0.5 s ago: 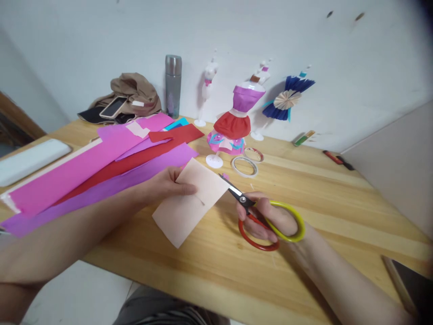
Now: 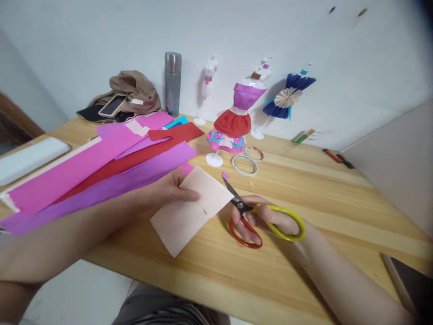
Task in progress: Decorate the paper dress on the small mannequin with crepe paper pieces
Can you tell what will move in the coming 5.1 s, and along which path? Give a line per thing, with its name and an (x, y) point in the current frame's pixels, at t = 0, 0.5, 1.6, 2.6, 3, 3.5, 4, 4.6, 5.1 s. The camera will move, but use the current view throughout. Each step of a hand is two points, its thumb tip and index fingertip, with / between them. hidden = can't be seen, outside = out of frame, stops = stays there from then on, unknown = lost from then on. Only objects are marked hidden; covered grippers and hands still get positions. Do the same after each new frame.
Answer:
scissors with red and yellow handles: (242, 207) (242, 204) (240, 206) (240, 206) (239, 205) (237, 208) (237, 205) (242, 197) (247, 197)
pale pink crepe paper sheet: (191, 209) hidden (191, 217) (194, 224) (193, 223) (193, 230) (191, 234) (180, 189) (142, 167)
right hand: (261, 207)/(234, 222) (254, 201)/(236, 219) (247, 203)/(234, 219) (247, 204)/(232, 220) (250, 205)/(230, 221) (246, 207)/(226, 221) (244, 202)/(230, 218) (238, 207)/(242, 197) (251, 209)/(251, 201)

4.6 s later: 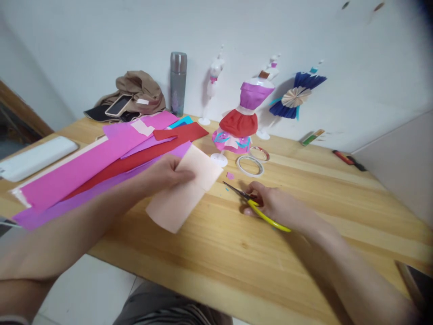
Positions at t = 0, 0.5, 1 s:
pale pink crepe paper sheet: (185, 188) (147, 166) (155, 165)
left hand: (199, 177)/(192, 181) (149, 151)/(148, 146) (171, 147)/(166, 157)
right hand: (243, 207)/(247, 198) (257, 210)/(256, 202) (259, 194)/(252, 189)

